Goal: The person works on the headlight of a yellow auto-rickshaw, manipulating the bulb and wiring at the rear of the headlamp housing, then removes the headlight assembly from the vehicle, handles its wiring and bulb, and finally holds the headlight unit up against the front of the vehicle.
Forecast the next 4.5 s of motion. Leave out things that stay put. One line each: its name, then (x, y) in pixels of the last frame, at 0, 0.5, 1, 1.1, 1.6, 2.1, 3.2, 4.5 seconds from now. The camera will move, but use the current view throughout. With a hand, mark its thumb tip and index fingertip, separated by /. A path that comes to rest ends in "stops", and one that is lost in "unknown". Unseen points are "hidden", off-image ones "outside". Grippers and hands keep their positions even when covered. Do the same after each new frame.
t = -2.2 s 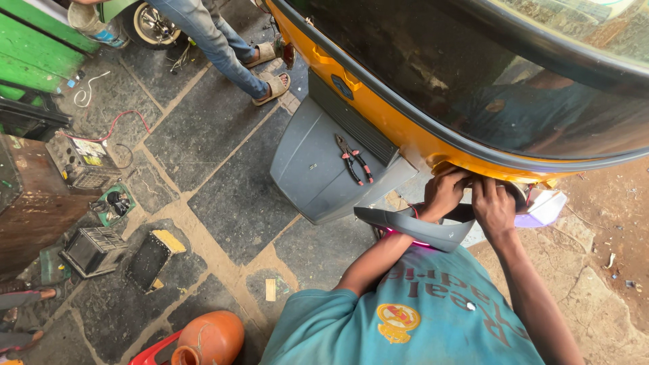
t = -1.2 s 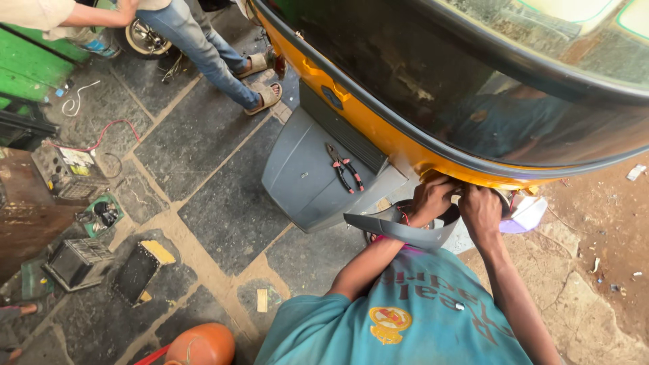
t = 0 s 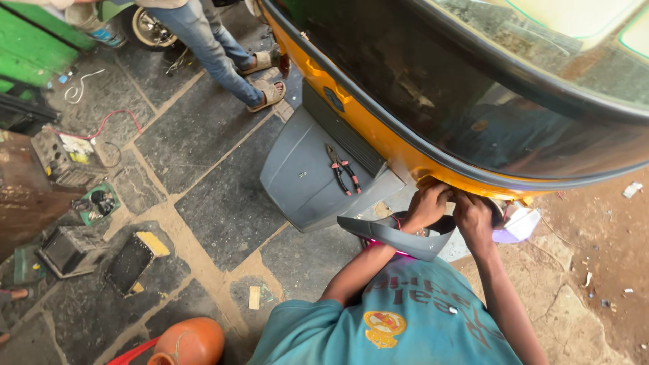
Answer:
grey plastic headlight bezel: (398, 238) (399, 240) (397, 240) (396, 240) (397, 240) (399, 236) (384, 237) (379, 241)
left hand: (448, 191)/(455, 187) (447, 193)/(451, 190) (445, 194)/(450, 189) (446, 194)/(451, 191) (450, 189)/(452, 183) (450, 189)/(455, 183) (448, 191)/(447, 189) (442, 196)/(441, 193)
right hand: (460, 196)/(453, 183) (459, 199)/(452, 184) (461, 198)/(454, 189) (460, 198)/(455, 188) (454, 194)/(458, 190) (458, 184)/(461, 188) (454, 196)/(455, 190) (443, 201)/(448, 195)

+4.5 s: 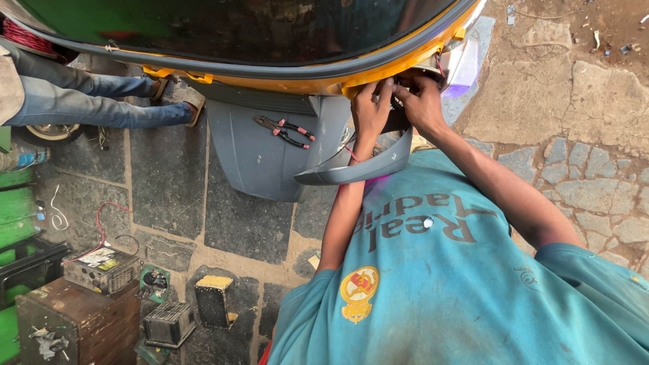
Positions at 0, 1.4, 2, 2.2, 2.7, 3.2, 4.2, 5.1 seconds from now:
left hand: (389, 83)/(387, 80) (378, 82)/(376, 79) (393, 73)/(395, 68) (391, 72)/(392, 62) (393, 72)/(393, 62) (389, 73)/(383, 58) (383, 75)/(381, 63) (390, 80)/(390, 74)

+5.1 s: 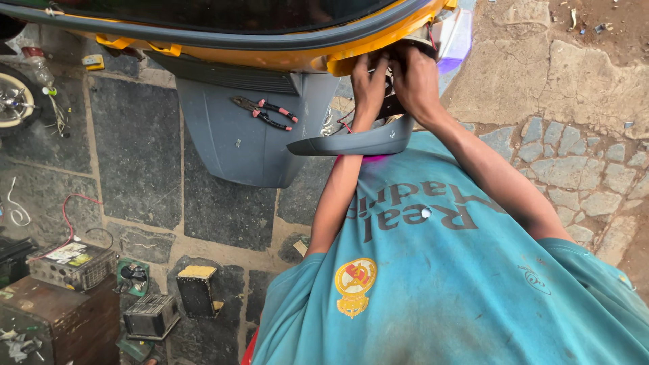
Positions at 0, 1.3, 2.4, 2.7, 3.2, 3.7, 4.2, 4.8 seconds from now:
grey plastic headlight bezel: (355, 143) (350, 143) (355, 144) (353, 143) (358, 149) (354, 147) (352, 148) (344, 151)
left hand: (387, 49)/(386, 43) (377, 44)/(381, 34) (377, 48)/(377, 42) (374, 55)/(375, 47) (376, 56)/(372, 43) (373, 58)/(379, 45) (370, 56)/(380, 42) (378, 49)/(378, 42)
right hand: (396, 62)/(394, 50) (386, 50)/(384, 46) (389, 63)/(384, 56) (388, 65)/(379, 58) (388, 69)/(377, 52) (383, 70)/(377, 55) (382, 74)/(374, 57) (390, 86)/(384, 58)

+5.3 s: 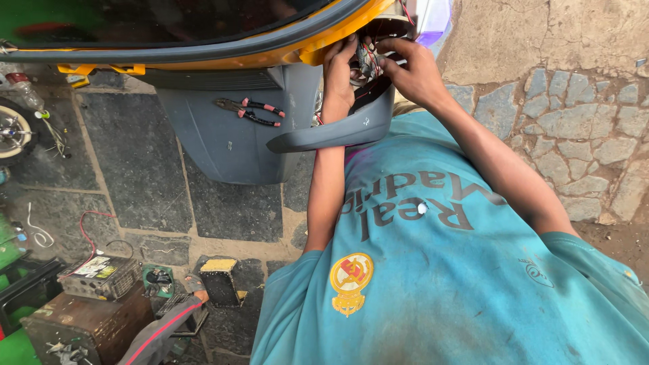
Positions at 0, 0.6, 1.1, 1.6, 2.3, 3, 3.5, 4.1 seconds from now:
grey plastic headlight bezel: (337, 133) (328, 135) (323, 138) (327, 140) (330, 145) (329, 157) stops
left hand: (353, 32)/(359, 28) (352, 35)/(359, 33) (355, 33)/(363, 34) (357, 35)/(366, 33) (356, 37)/(361, 30) (362, 61)/(350, 39) (359, 60)/(349, 44) (359, 54)/(353, 44)
right hand: (384, 61)/(380, 46) (372, 67)/(368, 46) (370, 62)/(370, 42) (367, 52)/(372, 40) (371, 56)/(366, 39) (374, 67)/(375, 46) (372, 67)/(364, 49) (370, 59)/(376, 39)

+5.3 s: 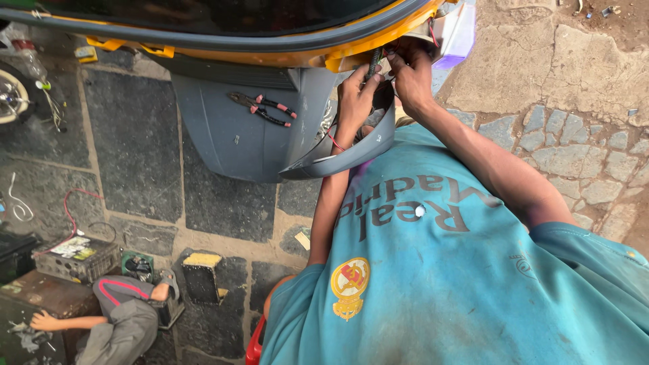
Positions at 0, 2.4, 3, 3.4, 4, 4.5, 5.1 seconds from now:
grey plastic headlight bezel: (343, 157) hidden (353, 130) (336, 161) (341, 157) (333, 160) (294, 161)
round chrome headlight unit with cable: hidden hidden outside (552, 119) (398, 193) (383, 178) (367, 175)
wiring harness with bulb and connectors: (379, 67) hidden (336, 97) (361, 104) (384, 97) (383, 108) (371, 94)
left hand: (377, 75)/(379, 65) (321, 97)/(312, 92) (316, 91)/(318, 74) (352, 89)/(358, 64) (378, 76)/(388, 52) (390, 84)/(394, 61) (363, 94)/(372, 75)
right hand: (388, 48)/(387, 38) outside outside (563, 138)/(563, 89) (420, 204)/(397, 178) (395, 172)/(397, 154) (308, 171)/(310, 144)

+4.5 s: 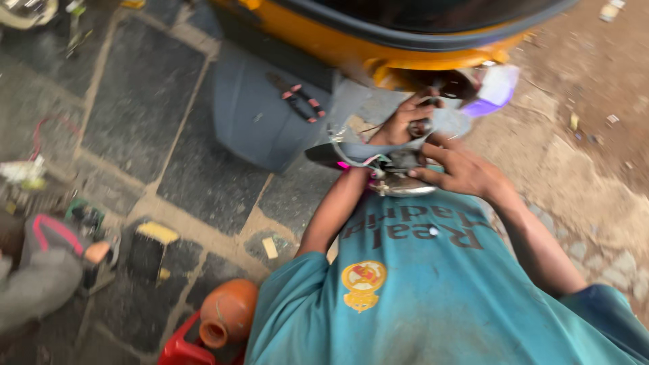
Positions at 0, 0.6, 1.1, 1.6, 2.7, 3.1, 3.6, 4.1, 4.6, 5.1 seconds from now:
grey plastic headlight bezel: (360, 153) (325, 141) (332, 151) (319, 151) (317, 159) (317, 159) (314, 153) (315, 160) (313, 163) (320, 153)
round chrome headlight unit with cable: (404, 180) (392, 171) (392, 177) (394, 175) (382, 186) (395, 182) (392, 181) (392, 176) (390, 173) (390, 166)
wiring harness with bulb and connectors: (422, 122) (417, 105) (421, 111) (379, 95) (376, 110) (375, 115) (380, 117) (380, 114) (381, 123) (392, 103)
left hand: (437, 101)/(446, 85) (412, 101)/(422, 90) (417, 114)/(426, 111) (381, 116)/(388, 121) (372, 100)/(383, 96) (377, 94)/(381, 96) (386, 98)/(385, 100) (378, 95)/(376, 92) (377, 104)/(393, 105) (404, 121)/(414, 111)
right hand: (417, 178)/(423, 163) (342, 149)/(349, 129) (352, 163)/(347, 147) (394, 126)/(386, 129) (394, 119)/(381, 122) (408, 110)/(394, 120) (404, 114)/(399, 118) (397, 111)/(391, 117) (403, 113)/(395, 117) (422, 111)/(412, 115)

